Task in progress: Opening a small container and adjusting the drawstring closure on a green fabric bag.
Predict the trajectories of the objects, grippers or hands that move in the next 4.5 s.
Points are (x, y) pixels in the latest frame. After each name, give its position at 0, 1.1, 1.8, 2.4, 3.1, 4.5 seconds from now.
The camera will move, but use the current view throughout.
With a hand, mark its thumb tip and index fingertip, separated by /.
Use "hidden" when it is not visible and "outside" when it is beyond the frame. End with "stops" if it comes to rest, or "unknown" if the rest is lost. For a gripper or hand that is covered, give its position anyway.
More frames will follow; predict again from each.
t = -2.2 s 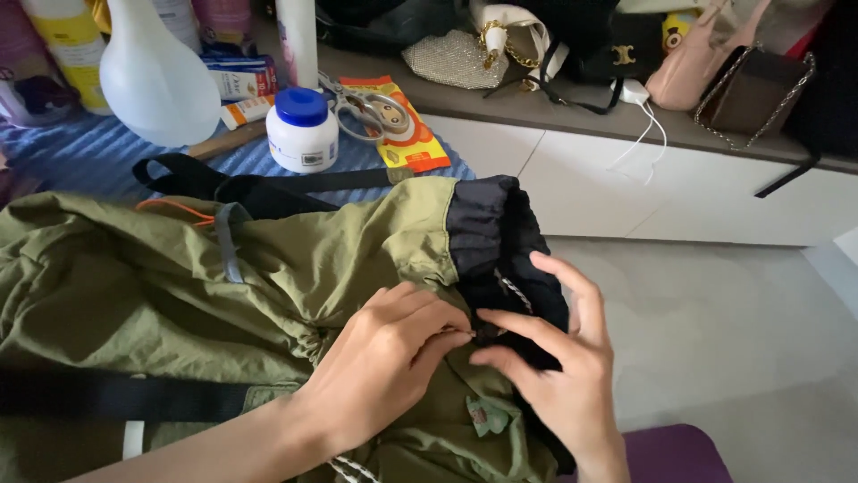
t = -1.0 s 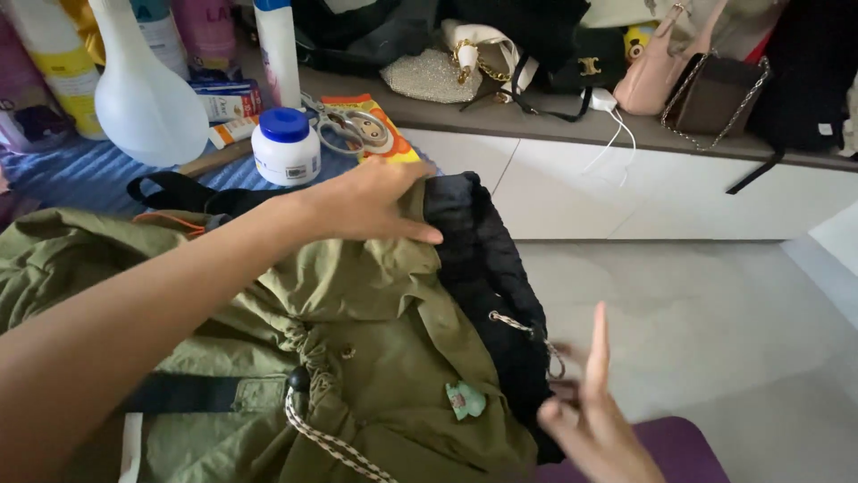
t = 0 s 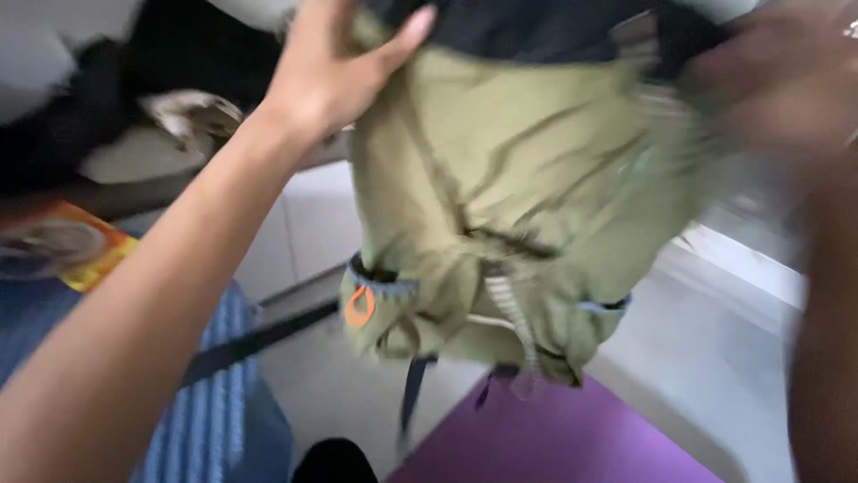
green drawstring backpack: (503, 195) (427, 288) (370, 348) (372, 369) (361, 381) (350, 392)
left hand: (416, 44)/(394, 7) (401, 231)/(395, 152) (412, 259)/(405, 273) (423, 269)/(428, 254) (407, 283)/(414, 279) (410, 304)/(419, 273)
right hand: (635, 140)/(656, 126) (492, 159)/(496, 98) (441, 276)/(438, 278) (436, 242)/(430, 255) (490, 275)/(493, 285) (424, 311)/(424, 286)

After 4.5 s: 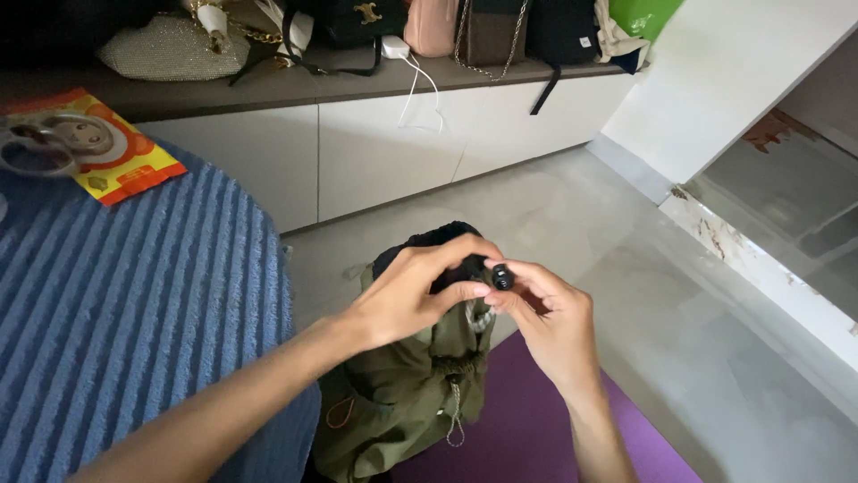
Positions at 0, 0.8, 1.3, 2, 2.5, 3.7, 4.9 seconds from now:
left hand: (490, 285)/(505, 252) (487, 302)/(485, 269) (477, 289)/(484, 255) (472, 303)/(468, 262) (484, 318)/(459, 295) (483, 321)/(458, 290) (480, 335)/(484, 268)
right hand: (493, 292)/(497, 263) (500, 283)/(496, 277) (494, 281)/(491, 268) (489, 286)/(483, 282) (482, 317)/(484, 305) (491, 307)/(486, 287) (524, 260)/(500, 243)

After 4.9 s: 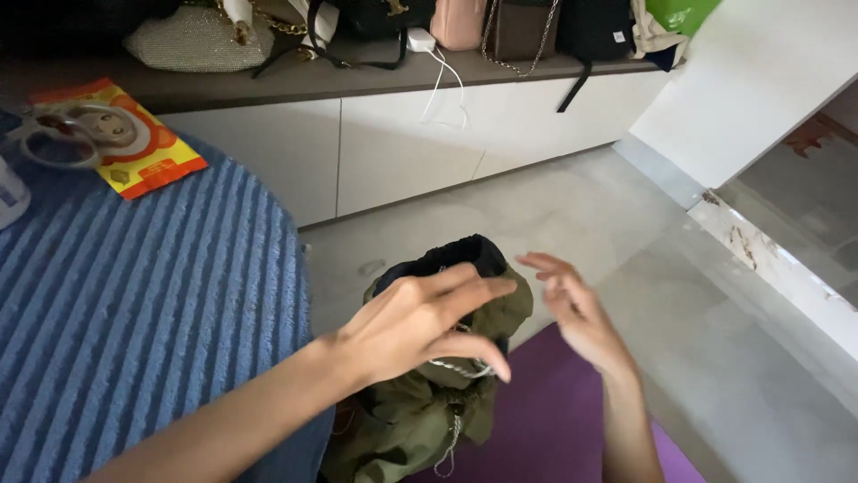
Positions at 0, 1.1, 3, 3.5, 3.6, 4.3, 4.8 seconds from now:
green drawstring backpack: (422, 376) (531, 279) (136, 386) (64, 440) (90, 426) (3, 427) (13, 407)
left hand: (507, 356)/(514, 283) (384, 220)/(372, 196) (17, 428)/(24, 387) outside outside outside (7, 474)/(4, 467)
right hand: (552, 271)/(526, 251) (662, 171)/(655, 157) unknown

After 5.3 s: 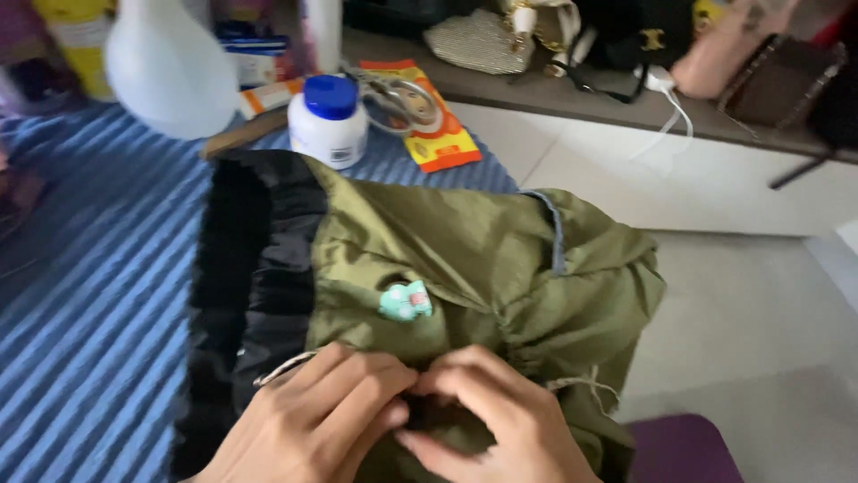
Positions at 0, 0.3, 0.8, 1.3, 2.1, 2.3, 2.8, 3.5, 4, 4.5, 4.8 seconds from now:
left hand: (399, 403)/(406, 377) (395, 391)/(403, 376) (397, 390)/(398, 366) (396, 387)/(398, 373) (389, 393)/(391, 396) (404, 409)/(394, 387) (384, 398)/(393, 394) (395, 387)/(403, 370) (376, 394)/(406, 374) (384, 384)/(392, 385) (392, 391)/(394, 372)
right hand: (403, 424)/(413, 393) (417, 389)/(424, 370) (433, 385)/(425, 344) (427, 380)/(417, 361) (421, 379)/(415, 372) (425, 380)/(418, 367) (423, 381)/(423, 365) (424, 377)/(419, 363) (422, 373)/(419, 360) (423, 372)/(417, 365) (426, 376)/(412, 364)

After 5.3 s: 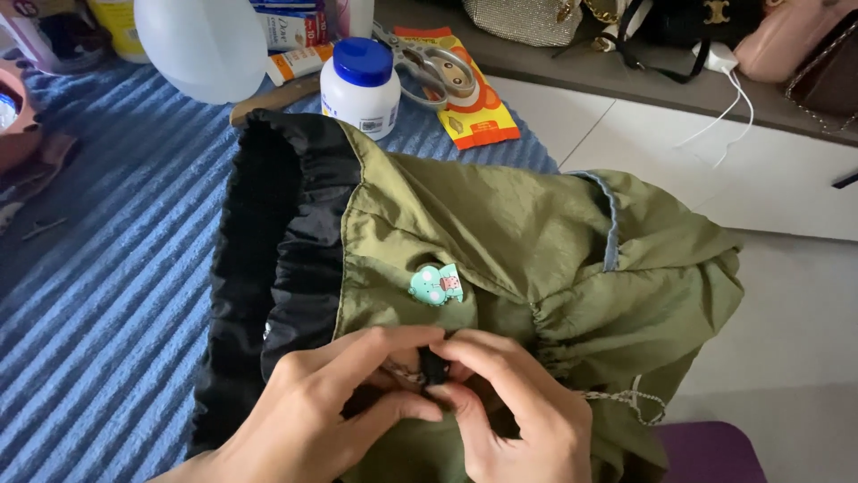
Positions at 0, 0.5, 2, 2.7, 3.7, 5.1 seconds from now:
left hand: (430, 401)/(436, 337) (435, 388)/(446, 320) (390, 331)/(382, 276) (397, 343)/(392, 301) (421, 352)/(409, 306) (366, 402)/(364, 226)
right hand: (453, 365)/(435, 348) (436, 370)/(456, 344) (395, 331)/(388, 333) (393, 333)/(386, 323) (409, 318)/(414, 317) (619, 225)/(592, 238)

